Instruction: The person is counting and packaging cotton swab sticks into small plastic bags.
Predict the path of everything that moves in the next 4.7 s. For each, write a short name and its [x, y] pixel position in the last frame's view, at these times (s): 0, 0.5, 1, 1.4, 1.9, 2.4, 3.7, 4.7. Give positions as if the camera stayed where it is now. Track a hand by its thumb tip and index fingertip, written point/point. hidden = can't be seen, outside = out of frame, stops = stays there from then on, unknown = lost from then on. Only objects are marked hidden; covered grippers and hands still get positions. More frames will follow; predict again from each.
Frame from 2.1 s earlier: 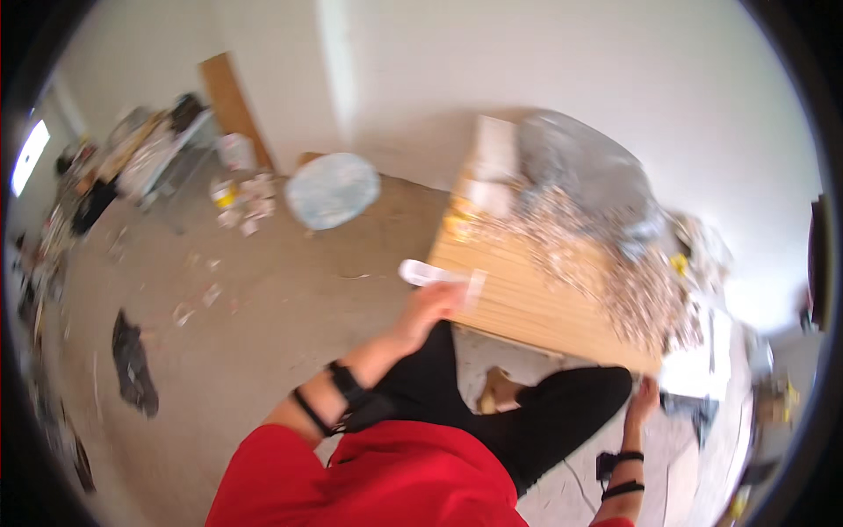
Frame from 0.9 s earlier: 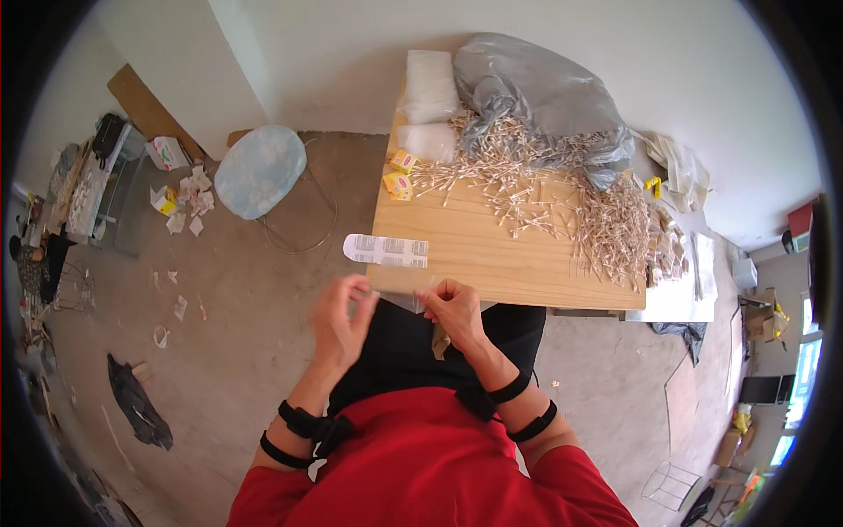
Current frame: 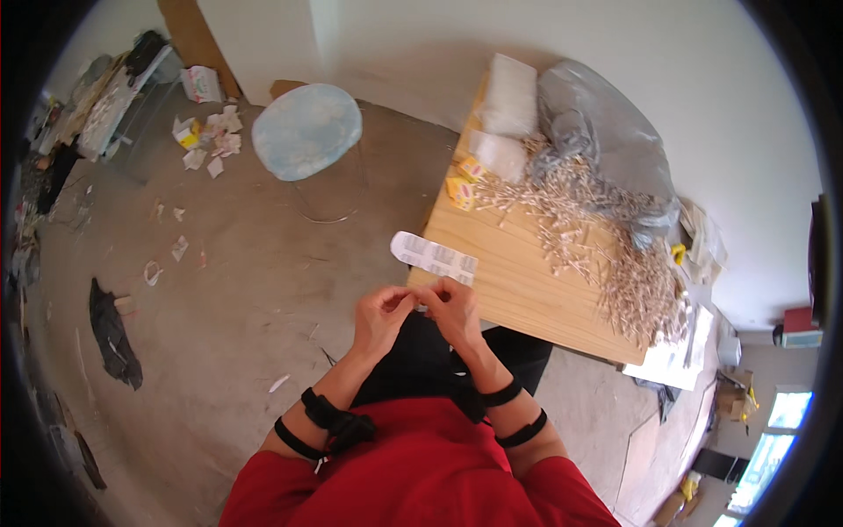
small clear plastic bag: [419, 302] [405, 296] [392, 290] [371, 244] [381, 233] [382, 227] [400, 251] [403, 251]
left hand: [412, 297]/[408, 295] [423, 296]/[415, 292] [394, 301]/[391, 296] [367, 250]/[365, 252] [383, 249]/[379, 251] [389, 251]/[384, 251] [413, 265]/[411, 274] [385, 305]/[387, 308]
right hand: [416, 288]/[423, 301] [432, 287]/[433, 282] [405, 289]/[411, 288] [413, 294]/[418, 268] [432, 298]/[432, 275] [435, 288]/[433, 268] [417, 249]/[418, 245] [555, 272]/[558, 276]

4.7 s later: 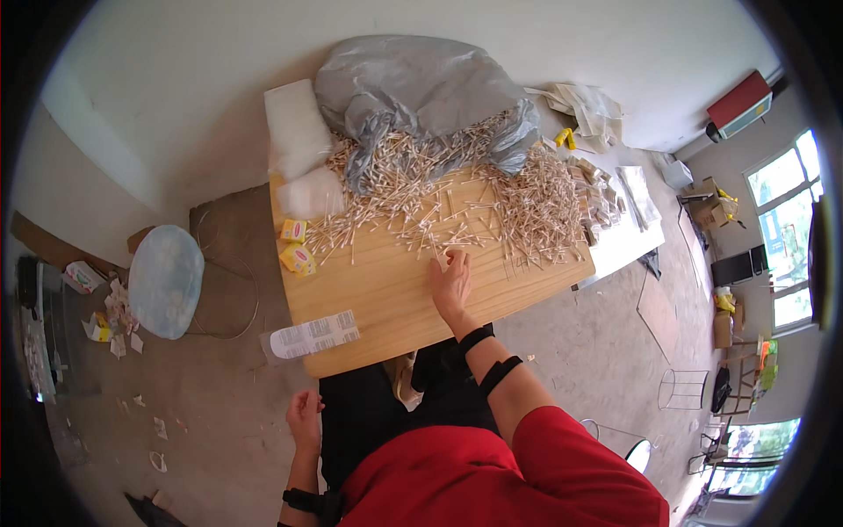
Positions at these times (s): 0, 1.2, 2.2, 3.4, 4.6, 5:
left hand: [310, 392]/[315, 392] [374, 398]/[366, 370] [371, 386]/[365, 366] [388, 331]/[392, 310] [390, 329]/[389, 301] [391, 327]/[390, 302]
right hand: [436, 257]/[442, 258] [417, 301]/[422, 299] [407, 304]/[410, 300] [412, 282]/[410, 271] [423, 283]/[426, 281] [415, 243]/[415, 239]

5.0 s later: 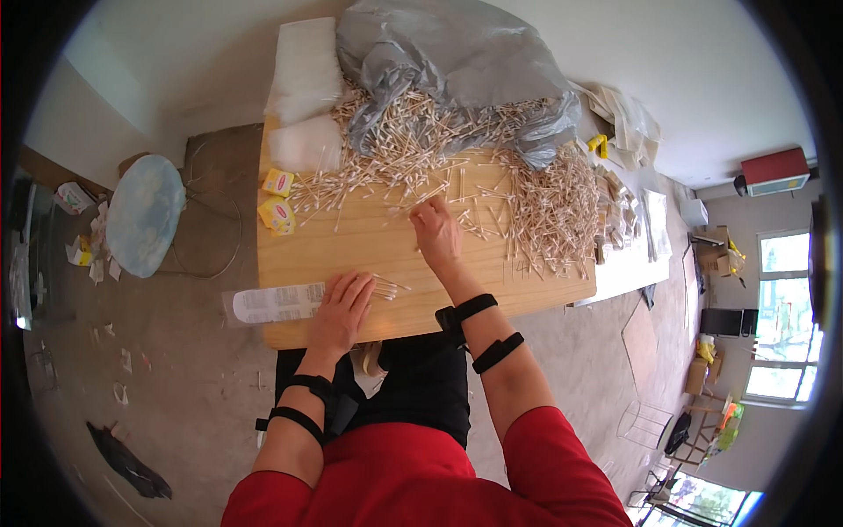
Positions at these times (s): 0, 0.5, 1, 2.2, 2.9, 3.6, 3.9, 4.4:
right hand: [413, 219]/[414, 214] [414, 286]/[422, 272] [406, 292]/[408, 284] [390, 282]/[388, 276] [395, 243]/[396, 240] [421, 243]/[423, 243] [415, 251]/[419, 246] [406, 269]/[407, 265]

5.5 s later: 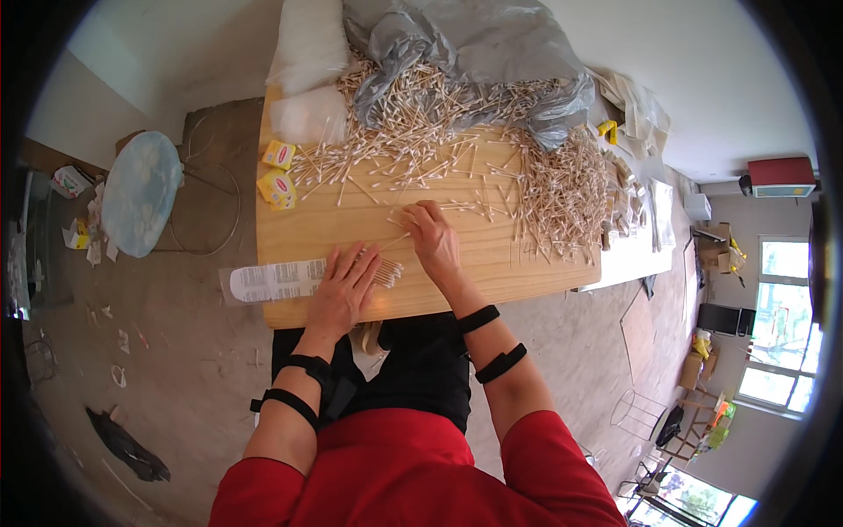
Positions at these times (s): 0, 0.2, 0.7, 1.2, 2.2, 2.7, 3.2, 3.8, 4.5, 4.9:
right hand: [408, 224]/[410, 217] [408, 238]/[408, 230] [412, 242]/[416, 239] [404, 249]/[407, 246] [408, 293]/[407, 289] [400, 296]/[397, 287] [400, 293]/[397, 282] [405, 287]/[403, 278] [400, 286]/[398, 272] [398, 286]/[396, 277]

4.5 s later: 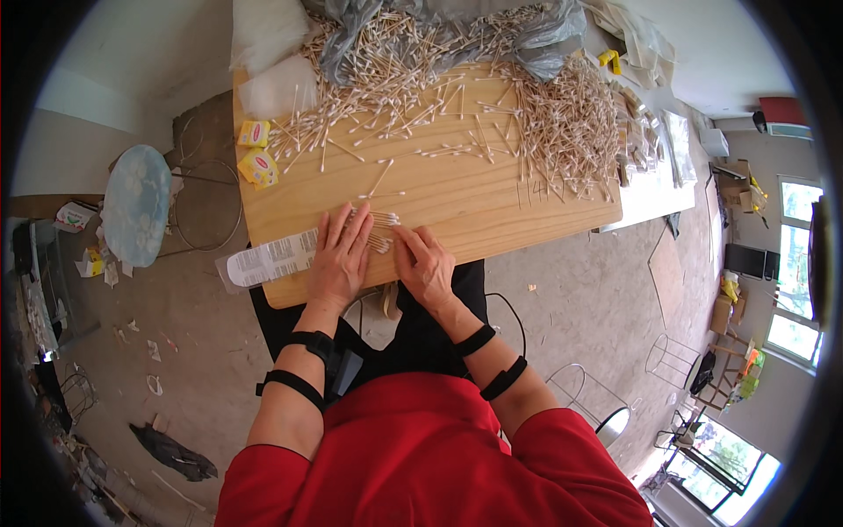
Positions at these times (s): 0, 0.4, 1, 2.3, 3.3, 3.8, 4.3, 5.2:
small bunch of cotton swabs: [379, 231] [380, 230] [378, 231] [380, 233] [380, 227] [386, 225] [355, 226] [378, 225]
right hand: [402, 244]/[398, 229] [400, 244]/[396, 234] [398, 243]/[398, 225] [394, 185]/[387, 177] [395, 207]/[394, 204] [397, 205]/[397, 200] [366, 201]/[367, 197] [412, 228]/[414, 211]

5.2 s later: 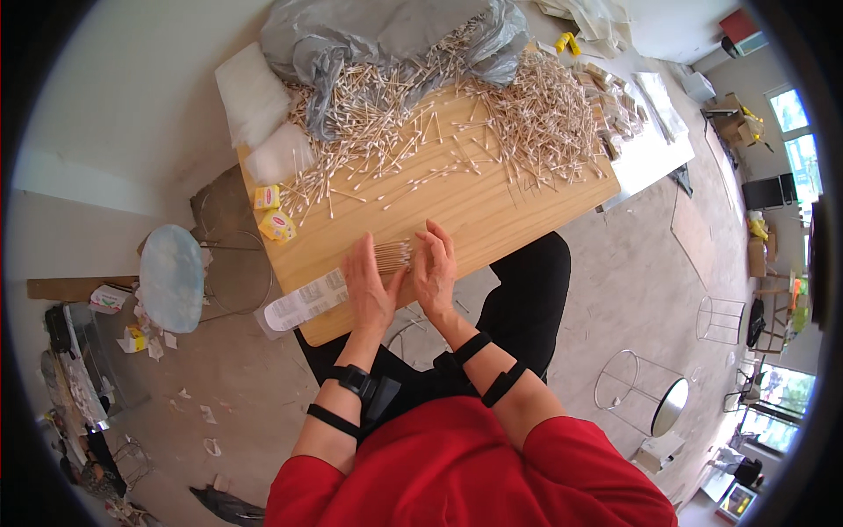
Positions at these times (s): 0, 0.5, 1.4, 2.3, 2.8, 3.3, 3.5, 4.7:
small bunch of cotton swabs: [391, 256] [383, 257] [377, 259] [340, 282] [352, 279] [347, 278] stops
left hand: [398, 267]/[367, 234] [353, 249]/[341, 226] [357, 247]/[355, 224] [369, 335]/[334, 309] [371, 310]/[340, 265] [353, 314]/[320, 283] [316, 306]/[302, 307] [294, 309]/[278, 307]
right hand: [423, 251]/[421, 236] [411, 242]/[404, 226] [398, 244]/[386, 230] [359, 295]/[345, 259] [361, 288]/[348, 257] [365, 283]/[352, 254] [366, 284]/[352, 254] [325, 309]/[314, 278]

